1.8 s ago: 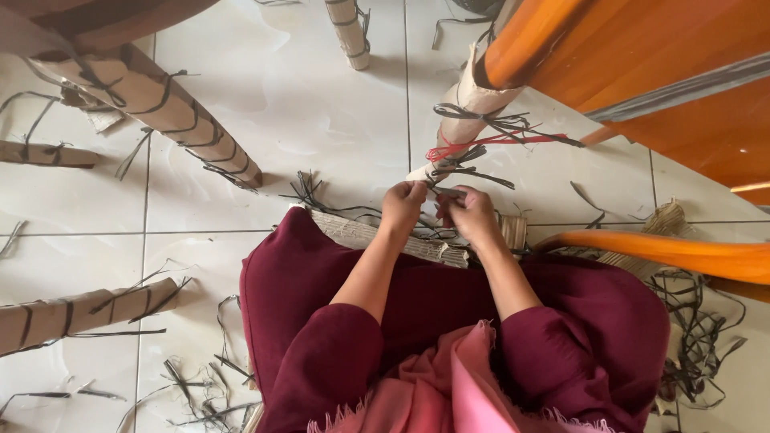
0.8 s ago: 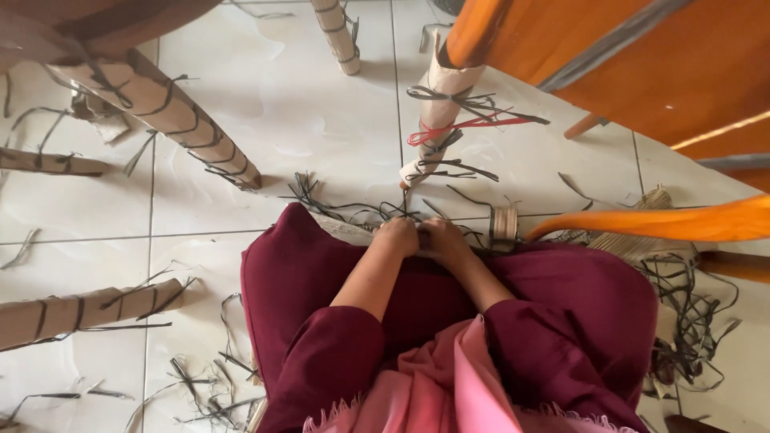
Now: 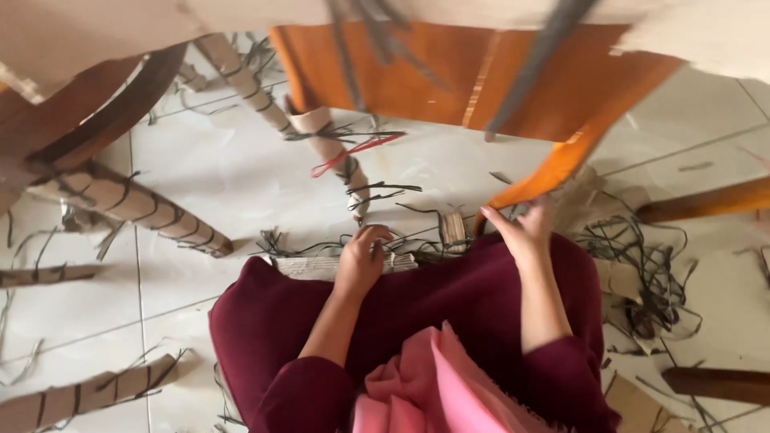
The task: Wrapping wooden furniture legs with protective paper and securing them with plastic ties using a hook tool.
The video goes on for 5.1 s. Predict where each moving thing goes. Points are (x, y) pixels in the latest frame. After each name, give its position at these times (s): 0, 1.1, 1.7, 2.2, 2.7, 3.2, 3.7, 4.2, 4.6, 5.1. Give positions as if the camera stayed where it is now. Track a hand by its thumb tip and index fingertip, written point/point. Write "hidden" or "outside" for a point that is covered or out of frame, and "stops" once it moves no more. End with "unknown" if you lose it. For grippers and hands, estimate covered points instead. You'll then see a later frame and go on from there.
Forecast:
corrugated cardboard strip: (333, 267) (333, 267) (333, 267) (333, 267) (344, 261) (362, 231) (381, 266) (374, 268) (371, 265) (397, 229)
black plastic tie: hidden hidden hidden hidden hidden hidden hidden hidden (395, 233) (445, 216)
left hand: (376, 244)/(392, 239) (410, 154)/(385, 80) (394, 243)/(388, 198) (415, 282)/(421, 292) (415, 284)/(421, 289) (389, 250)/(401, 230) (416, 285)/(404, 282) (405, 297)/(400, 299) (413, 296)/(407, 297) (410, 260)/(381, 260)
right hand: (480, 207)/(518, 184) (450, 181)/(457, 194) (461, 225)/(481, 214) (434, 256)/(432, 255) (417, 257)/(413, 255) (448, 214)/(442, 197) (422, 253)/(421, 258) (425, 252)/(428, 230) (414, 238)/(410, 231) (459, 210)/(441, 209)

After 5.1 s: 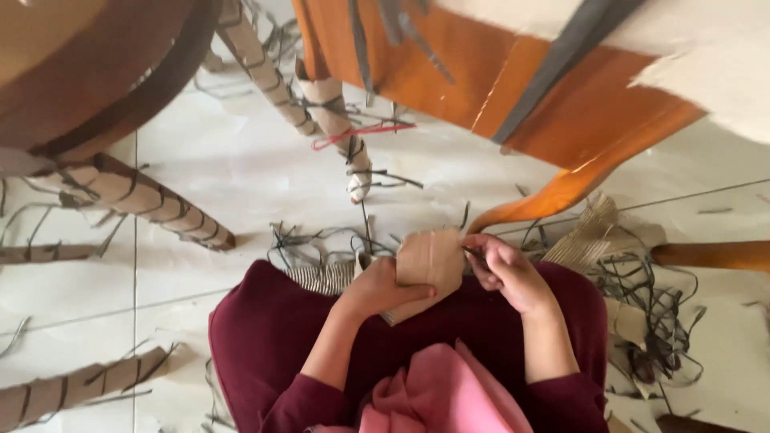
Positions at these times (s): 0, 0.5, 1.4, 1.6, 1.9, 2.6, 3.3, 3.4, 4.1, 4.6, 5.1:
corrugated cardboard strip: (427, 267) outside (671, 200) (672, 204) (715, 209) (714, 170) (734, 174) (687, 179) (678, 180) (709, 163) (727, 172)
black plastic tie: (472, 250) (508, 234) (587, 199) (608, 214) (621, 221) (605, 213) (590, 206) (588, 205) (534, 193) (497, 186) (502, 200)
left hand: (434, 296)/(399, 287) (538, 243)/(526, 232) (524, 198)/(516, 189) (521, 195)/(515, 185) (532, 205)/(528, 194) (538, 182)/(526, 163) (535, 181)/(538, 186) (534, 182)/(538, 186) (538, 179)/(538, 160) (545, 180)/(539, 174) (530, 196)/(526, 199)
right hand: (489, 247)/(466, 240) (592, 251)/(600, 244) (587, 203)/(603, 201) (610, 227)/(618, 218) (641, 229)/(641, 216) (556, 201)/(586, 169) (585, 199)/(579, 186) (600, 204)/(587, 195) (593, 175)/(567, 163) (547, 186)/(567, 177) (548, 175)/(587, 171)

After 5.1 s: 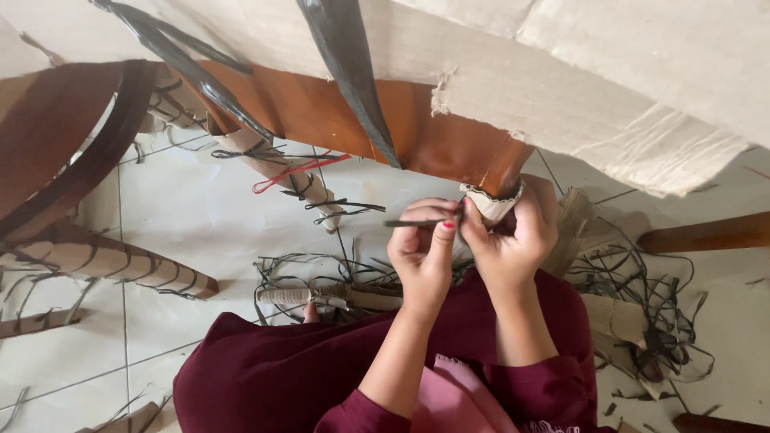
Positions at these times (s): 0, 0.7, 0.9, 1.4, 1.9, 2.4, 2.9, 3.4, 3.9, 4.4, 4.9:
corrugated cardboard strip: (492, 208) (500, 207) (500, 207) (498, 230) (501, 215) (506, 214) (508, 211) (516, 213) (514, 214) (505, 212) (505, 211)
black plastic tie: (427, 223) (457, 241) (494, 256) (536, 242) (547, 253) (528, 257) (536, 238) (481, 258) (500, 243) (492, 232) (505, 238)
left hand: (451, 216)/(450, 219) (465, 235)/(466, 245) (488, 243)/(491, 246) (483, 258)/(467, 222) (492, 228)/(493, 222) (502, 232)/(507, 229) (494, 234)/(514, 231) (504, 239)/(510, 236) (504, 247)/(514, 254) (508, 253)/(503, 249) (497, 242)/(495, 244)
right hand: (470, 192)/(506, 182) (481, 219)/(493, 211) (472, 242)/(469, 206) (536, 243)/(496, 243) (539, 266)/(507, 262) (510, 252)/(511, 259) (517, 288)/(510, 257) (519, 232)/(512, 241) (507, 235)/(495, 232) (527, 225)/(507, 253) (551, 224)/(526, 234)

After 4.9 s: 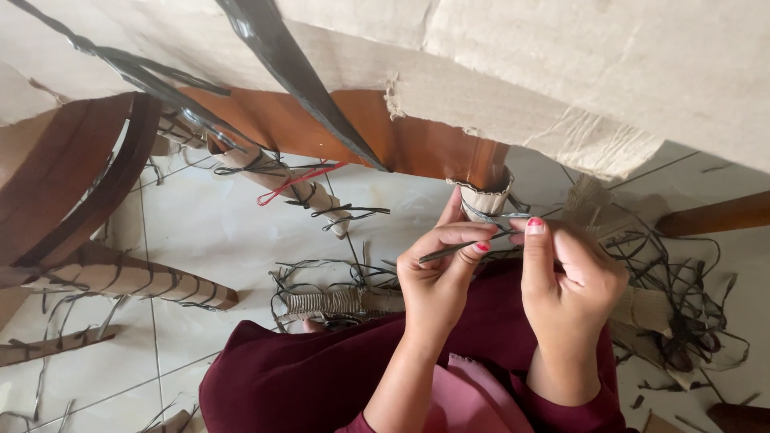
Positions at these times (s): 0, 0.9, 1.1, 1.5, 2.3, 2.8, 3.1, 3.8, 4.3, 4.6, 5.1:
black plastic tie: (496, 231) (482, 221) (481, 214) (474, 216) (480, 228) (483, 239) (501, 218) (491, 212) (489, 213) (495, 220) (495, 214)
left hand: (488, 236)/(487, 237) (423, 218)/(444, 236) (394, 214)/(412, 229) (393, 209)/(412, 209) (492, 224)/(494, 237) (476, 209)/(488, 220) (487, 215)/(481, 209) (473, 212)/(490, 215) (464, 212)/(476, 210) (463, 242)/(470, 203) (471, 243)/(453, 202)
right hand: (540, 213)/(517, 226) (525, 232)/(509, 238) (538, 204)/(519, 206) (505, 195)/(504, 194) (501, 196)/(502, 203) (513, 205)/(501, 223) (511, 230)/(513, 235) (503, 218)/(492, 213) (490, 211)/(487, 214) (512, 224)/(490, 217) (497, 216)/(486, 220)

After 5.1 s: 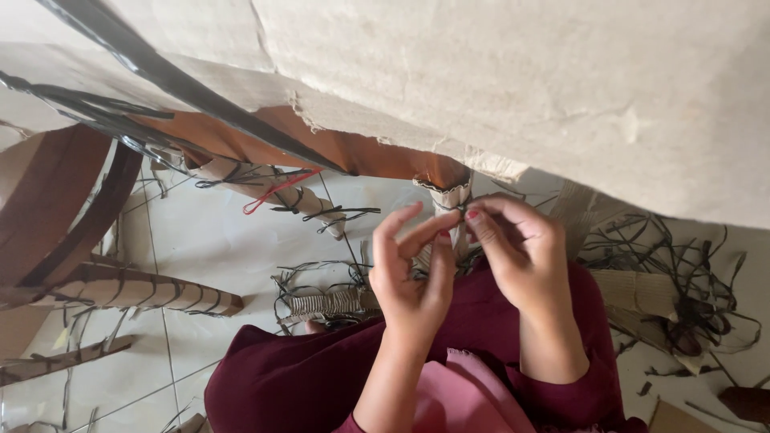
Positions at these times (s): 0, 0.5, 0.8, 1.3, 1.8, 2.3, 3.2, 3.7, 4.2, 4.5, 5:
black plastic tie: (464, 210) (449, 217) (449, 217) (440, 213) (452, 224) (457, 212) stops
black plastic tie: hidden hidden hidden hidden hidden hidden (386, 259) (360, 248) (377, 289) (377, 287) (387, 261)
left hand: (443, 241)/(420, 202) (439, 226)/(409, 235) (421, 207)/(404, 230) (417, 195)/(403, 215) (367, 263)/(368, 253) (391, 333)/(394, 333) (396, 341)/(395, 339) (398, 308)/(396, 297) (365, 281)/(376, 272) (393, 301)/(391, 310) (406, 310)/(401, 314)
right hand: (471, 212)/(461, 216) (455, 226)/(462, 224) (479, 222)/(484, 227) (481, 233)/(489, 234) (482, 296)/(488, 264) (402, 271)/(401, 273) (387, 275)/(391, 275) (372, 256)/(373, 255) (398, 292)/(400, 289) (382, 288)/(384, 284) (389, 288)/(397, 295)

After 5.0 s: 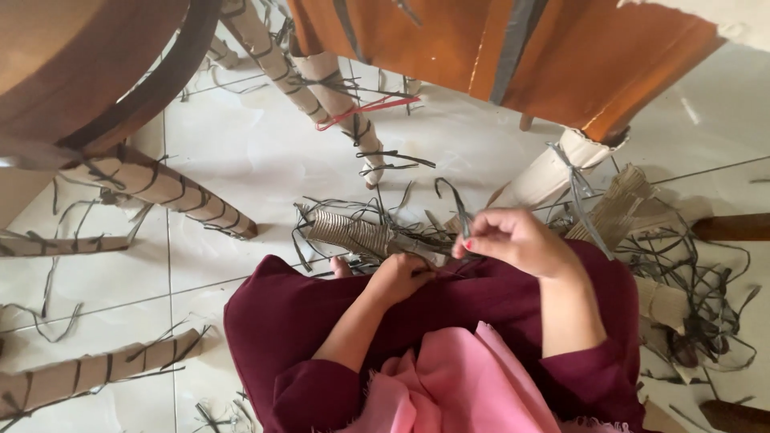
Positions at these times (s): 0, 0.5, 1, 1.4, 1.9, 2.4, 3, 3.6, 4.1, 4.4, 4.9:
black plastic tie: (460, 216) (610, 230) (471, 209) (474, 206) (485, 245) (478, 218) (468, 221) (483, 265) (510, 218) (521, 218) (535, 224)
left hand: (438, 272)/(430, 276) (440, 259)/(445, 263) (530, 202)/(513, 172) (537, 194)/(524, 165) (540, 195)/(530, 171) (523, 175)/(529, 164) (521, 175)/(523, 169) (527, 217)/(531, 207) (557, 198)/(562, 197) (553, 201)/(555, 206) (548, 206)/(552, 206)
right hand: (456, 244)/(463, 253) (608, 211)/(611, 206) (595, 199)/(583, 189) (558, 190)/(563, 174) (551, 180)/(557, 177) (551, 178)/(541, 176) (557, 174)/(548, 164) (560, 188)/(566, 186) (571, 212)/(568, 220) (580, 222)/(580, 225) (563, 216)/(560, 217)

